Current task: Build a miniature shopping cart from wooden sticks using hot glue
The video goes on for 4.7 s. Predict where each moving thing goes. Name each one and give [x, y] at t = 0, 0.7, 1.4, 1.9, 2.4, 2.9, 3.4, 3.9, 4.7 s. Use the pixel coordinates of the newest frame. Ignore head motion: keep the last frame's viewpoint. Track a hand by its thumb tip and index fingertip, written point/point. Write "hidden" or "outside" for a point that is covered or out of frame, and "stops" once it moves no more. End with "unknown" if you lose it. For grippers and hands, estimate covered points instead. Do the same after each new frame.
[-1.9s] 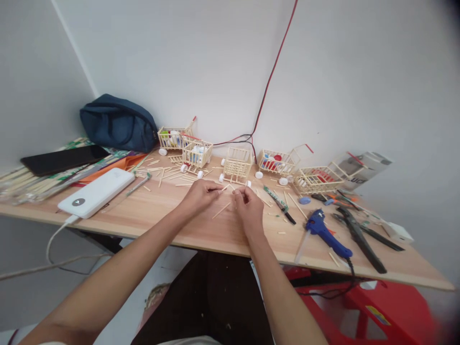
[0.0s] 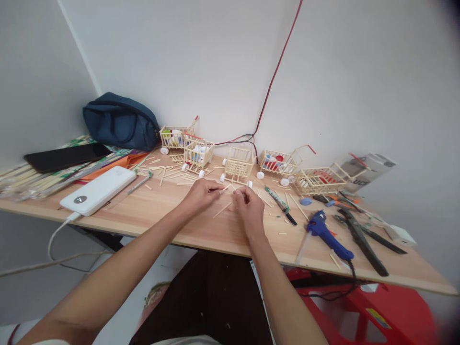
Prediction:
short wooden stick: [226, 189] [226, 188] [226, 188] [226, 188] [226, 188] [225, 188] [226, 189] [225, 189] [230, 174]
short wooden stick: [234, 189] [233, 188] [234, 188] [233, 188] [233, 188] [234, 188] [234, 189] [234, 189] [239, 174]
left hand: [223, 192]/[229, 191] [223, 192]/[228, 192] [223, 193]/[229, 192] [223, 193]/[229, 192] [223, 192]/[229, 191] [223, 193]/[229, 192] [223, 193]/[229, 192] [224, 193]/[229, 192] [225, 178]/[233, 175]
right hand: [239, 192]/[235, 196] [239, 191]/[235, 196] [239, 191]/[235, 196] [239, 191]/[235, 197] [239, 192]/[235, 196] [239, 191]/[235, 197] [239, 191]/[235, 196] [239, 191]/[235, 196] [243, 177]/[239, 181]

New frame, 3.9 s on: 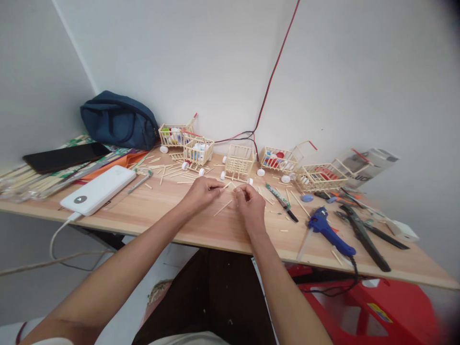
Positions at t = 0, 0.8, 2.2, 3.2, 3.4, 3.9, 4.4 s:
short wooden stick: [226, 187] [230, 172] [228, 175] stops
short wooden stick: [234, 187] [239, 171] [236, 176] stops
left hand: [224, 191]/[230, 190] [225, 176]/[233, 173] [224, 180]/[232, 177] stops
right hand: [240, 189]/[236, 194] [244, 175]/[240, 178] [239, 179]/[236, 181] stops

